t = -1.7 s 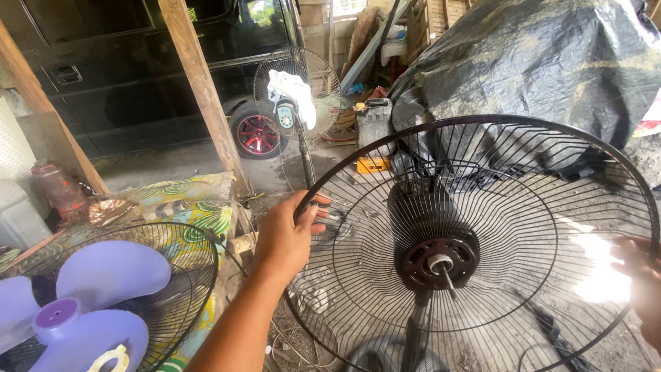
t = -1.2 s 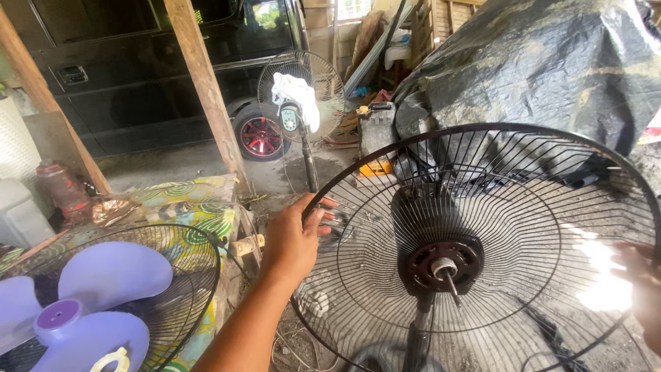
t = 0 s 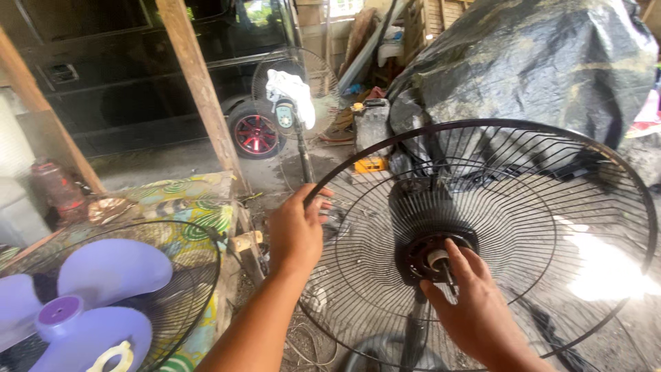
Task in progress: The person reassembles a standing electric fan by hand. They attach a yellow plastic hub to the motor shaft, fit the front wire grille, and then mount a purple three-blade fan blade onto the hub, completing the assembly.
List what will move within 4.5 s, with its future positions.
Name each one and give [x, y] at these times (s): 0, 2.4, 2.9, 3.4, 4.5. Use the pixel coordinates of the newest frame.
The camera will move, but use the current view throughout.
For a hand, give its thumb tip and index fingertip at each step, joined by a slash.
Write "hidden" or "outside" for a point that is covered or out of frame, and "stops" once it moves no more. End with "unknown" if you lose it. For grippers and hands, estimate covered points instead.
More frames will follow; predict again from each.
black wire rear fan grille: [454, 251] hidden hidden [439, 250] [451, 246]
yellow plastic hub nut: [112, 360] [136, 352] [145, 348] [155, 257] [437, 257]
left hand: [319, 199]/[328, 193] [145, 362]/[148, 334] [166, 366]/[158, 333] [209, 258]/[187, 237] [452, 288]/[442, 227]

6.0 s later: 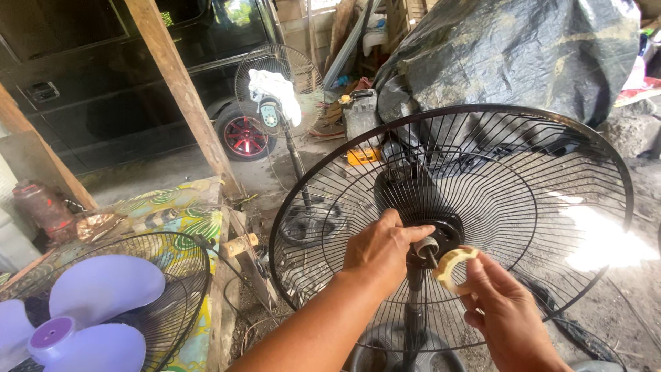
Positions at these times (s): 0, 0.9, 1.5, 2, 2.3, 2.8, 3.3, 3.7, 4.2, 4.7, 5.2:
black wire rear fan grille: [439, 230] [440, 229] [431, 232] [431, 235] [431, 233] [438, 232] [426, 230] [429, 232] [426, 228] stops
yellow plastic hub nut: [458, 269] [442, 259] [433, 251] [437, 252] [436, 250] [435, 248] [436, 245] [436, 246] [431, 244] stops
left hand: [391, 255]/[428, 237] [395, 247]/[419, 219] [383, 258]/[404, 228] [384, 261]/[405, 232] [385, 259]/[404, 231] [303, 207]/[267, 166] [319, 176]/[326, 155] [309, 192]/[314, 179] [327, 165]/[332, 163] [323, 165]/[325, 158] [323, 164]/[328, 155]
right hand: [471, 263]/[461, 255] [426, 252]/[434, 254] [412, 258]/[449, 246] [419, 260]/[438, 242] [421, 265]/[433, 241] [419, 259]/[438, 239] [417, 253]/[443, 239] [417, 254]/[445, 239] [413, 254]/[443, 236] [412, 256]/[453, 242] [415, 243]/[452, 251]

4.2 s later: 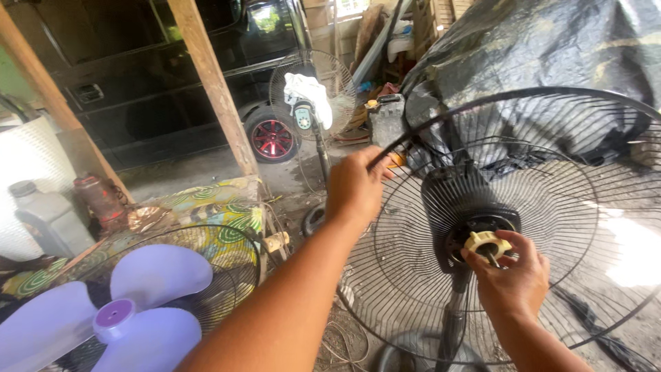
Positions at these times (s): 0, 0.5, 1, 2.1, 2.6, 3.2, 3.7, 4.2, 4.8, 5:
right hand: [467, 255]/[499, 239] [466, 256]/[511, 244] [470, 244]/[509, 254] [469, 256]/[510, 248] [468, 256]/[504, 244] [499, 234]/[467, 260] [498, 247]/[521, 265] [480, 238]/[494, 260] [516, 247]/[494, 268] [506, 245]/[521, 257]

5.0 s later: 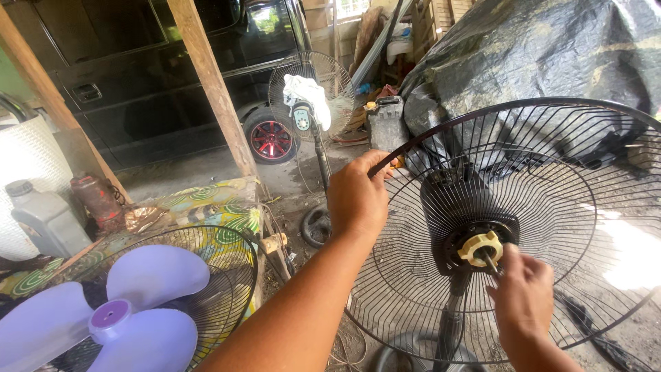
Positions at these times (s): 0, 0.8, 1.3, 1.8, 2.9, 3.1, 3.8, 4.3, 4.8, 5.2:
right hand: [504, 249]/[518, 262] [501, 240]/[471, 261] [511, 251]/[511, 269] [470, 243]/[502, 261] [475, 242]/[493, 266] [494, 243]/[500, 268] [503, 257]/[468, 261] [486, 245]/[509, 267] [466, 252]/[496, 282] [492, 235]/[464, 266]

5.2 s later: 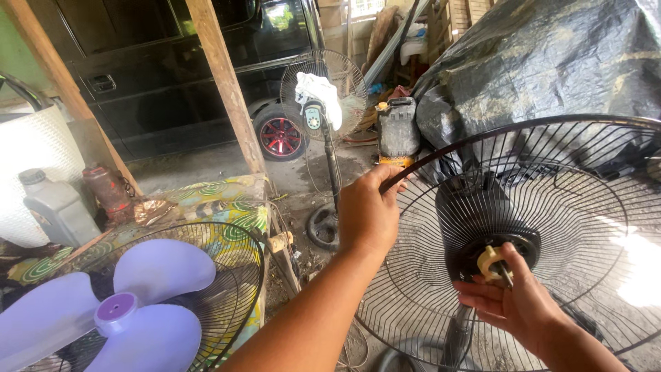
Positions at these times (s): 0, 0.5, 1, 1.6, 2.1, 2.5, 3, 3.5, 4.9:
yellow plastic hub nut: [495, 263] [498, 263] [499, 261] [507, 262] [500, 264] [498, 261] [502, 261] [500, 264] [513, 265]
right hand: [508, 247]/[477, 277] [523, 247]/[494, 278] [498, 254]/[514, 284] [523, 275]/[478, 263] [512, 257]/[535, 272] [475, 270]/[533, 269] [485, 255]/[534, 271] [512, 250]/[511, 276] [531, 286]/[484, 274]

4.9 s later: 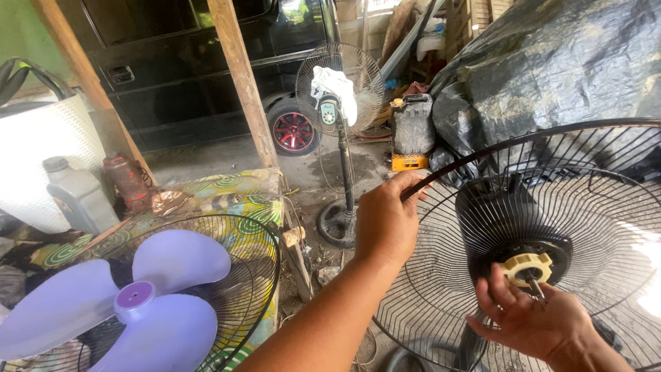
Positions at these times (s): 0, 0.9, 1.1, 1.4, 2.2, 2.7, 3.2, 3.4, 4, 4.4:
right hand: [545, 290]/[497, 277] [546, 253]/[512, 281] [552, 256]/[512, 280] [555, 272]/[500, 281] [513, 260]/[545, 303] [516, 253]/[512, 283] [517, 255]/[542, 295] [522, 254]/[547, 302] [545, 248]/[512, 276] [551, 266]/[505, 284]

